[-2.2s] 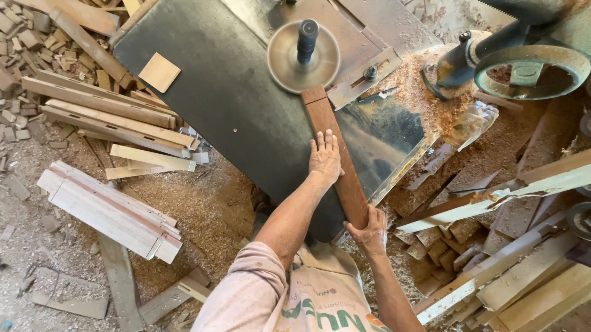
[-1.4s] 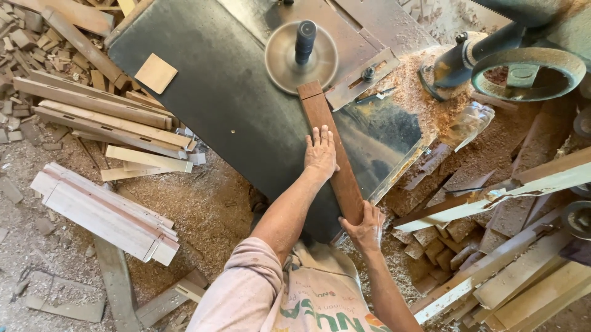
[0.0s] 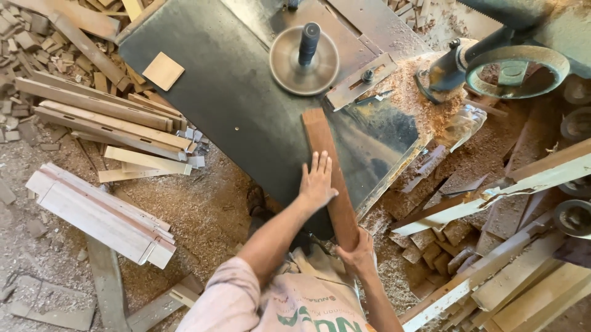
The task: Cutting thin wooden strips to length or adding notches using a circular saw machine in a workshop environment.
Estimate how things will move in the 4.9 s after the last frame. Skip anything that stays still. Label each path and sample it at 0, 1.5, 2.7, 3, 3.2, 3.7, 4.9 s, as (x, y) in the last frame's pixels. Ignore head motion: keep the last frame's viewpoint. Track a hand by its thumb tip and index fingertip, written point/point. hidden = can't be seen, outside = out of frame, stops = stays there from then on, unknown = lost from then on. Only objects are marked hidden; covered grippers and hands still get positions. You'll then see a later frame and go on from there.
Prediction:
reddish-brown wooden plank with tenoned ends: (331, 181) (336, 170) (332, 159) (332, 156) (330, 154) (330, 152) (331, 266)
left hand: (338, 194)/(329, 158) (342, 188)/(333, 152) (338, 177)/(329, 141) (338, 175)/(329, 139) (337, 174)/(329, 137) (336, 172)/(327, 135) (328, 191)/(323, 196)
right hand: (331, 250)/(353, 230) (342, 236)/(364, 218) (338, 226)/(361, 207) (336, 224)/(359, 205) (335, 223)/(359, 203) (332, 220)/(356, 201) outside

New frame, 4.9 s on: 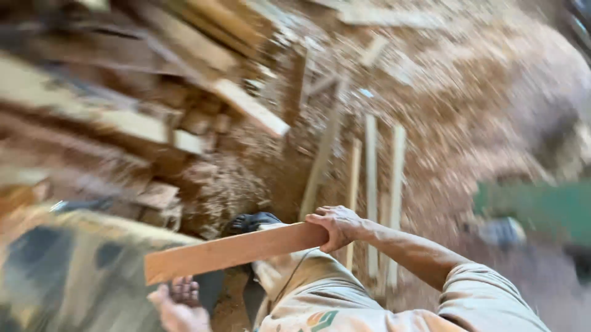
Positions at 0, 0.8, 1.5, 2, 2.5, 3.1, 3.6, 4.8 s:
reddish-brown wooden plank with tenoned ends: (238, 250) (319, 291) outside outside outside outside outside outside
left hand: (156, 294)/(168, 290) (254, 211)/(251, 210) (264, 284)/(256, 272) (245, 313)/(232, 303) outside outside outside outside
right hand: (322, 250)/(304, 219) outside outside outside outside outside outside outside

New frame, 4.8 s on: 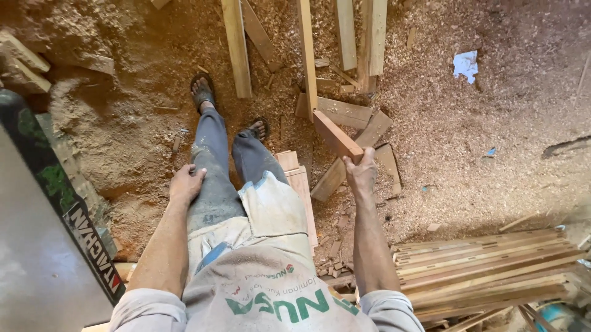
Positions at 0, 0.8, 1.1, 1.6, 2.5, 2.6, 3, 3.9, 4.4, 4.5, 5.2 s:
reddish-brown wooden plank with tenoned ends: (338, 137) (323, 166) (269, 152) (121, 149) outside outside outside outside outside outside outside
left hand: (205, 170)/(195, 167) (295, 173)/(302, 131) (280, 163)/(276, 144) (63, 170)/(90, 156) outside outside outside outside outside outside outside
right hand: (343, 158)/(358, 151) (349, 191)/(350, 173) (268, 191)/(306, 138) (236, 140)/(211, 96) (16, 88)/outside outside outside outside outside outside outside

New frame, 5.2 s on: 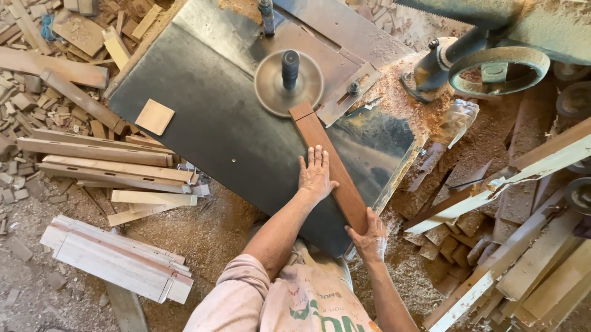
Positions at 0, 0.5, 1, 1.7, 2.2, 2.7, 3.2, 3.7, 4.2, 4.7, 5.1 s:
reddish-brown wooden plank with tenoned ends: (331, 169) (328, 167) (328, 171) (347, 235) (341, 210) (338, 191) (338, 182) (336, 176) (334, 175) (333, 172) (331, 168)
left hand: (337, 185)/(325, 153) (334, 184)/(322, 152) (334, 191)/(324, 158) (352, 224)/(342, 221) (346, 220)/(334, 197) (346, 211)/(336, 173) (344, 202)/(334, 165) unknown
right hand: (345, 228)/(368, 207) (341, 228)/(364, 207) (341, 238)/(363, 215) (364, 298)/(361, 286) (362, 273)/(380, 253) (357, 253)/(378, 234) (353, 245)/(376, 223) (352, 241)/(374, 219) (351, 238)/(374, 217) (348, 235)/(372, 214) (344, 233)/(370, 212)

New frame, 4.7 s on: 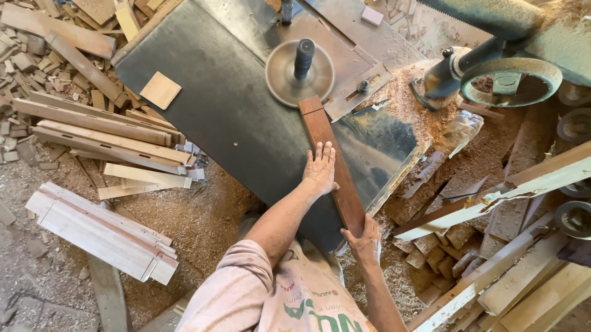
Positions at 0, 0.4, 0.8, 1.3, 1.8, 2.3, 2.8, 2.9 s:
reddish-brown wooden plank with tenoned ends: (332, 167) (332, 164) (331, 163) (333, 184) (332, 214) (327, 224) (324, 228) (321, 228)
left hand: (337, 188)/(332, 151) (336, 186)/(331, 148) (333, 184)/(329, 146) (335, 206)/(333, 167) (321, 217)/(317, 200) (301, 187)/(309, 195) (290, 197)/(298, 191) (281, 198)/(289, 191)
right hand: (340, 232)/(366, 213) (337, 229)/(365, 211) (335, 230)/(362, 211) (337, 253)/(359, 237) (341, 251)/(346, 256) (347, 267)/(355, 268) (349, 266)/(370, 262) (349, 264)/(372, 260)

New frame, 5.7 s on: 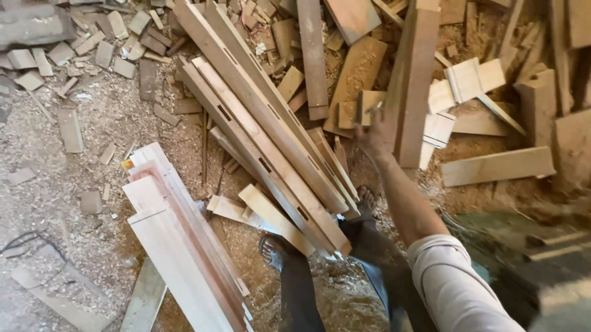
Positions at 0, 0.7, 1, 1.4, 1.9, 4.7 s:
reddish-brown wooden plank with scored ends: (397, 78) (324, 63) (310, 218) outside outside outside
right hand: (356, 127)/(371, 111) (324, 130)/(318, 127) (315, 271)/(307, 265) outside outside outside

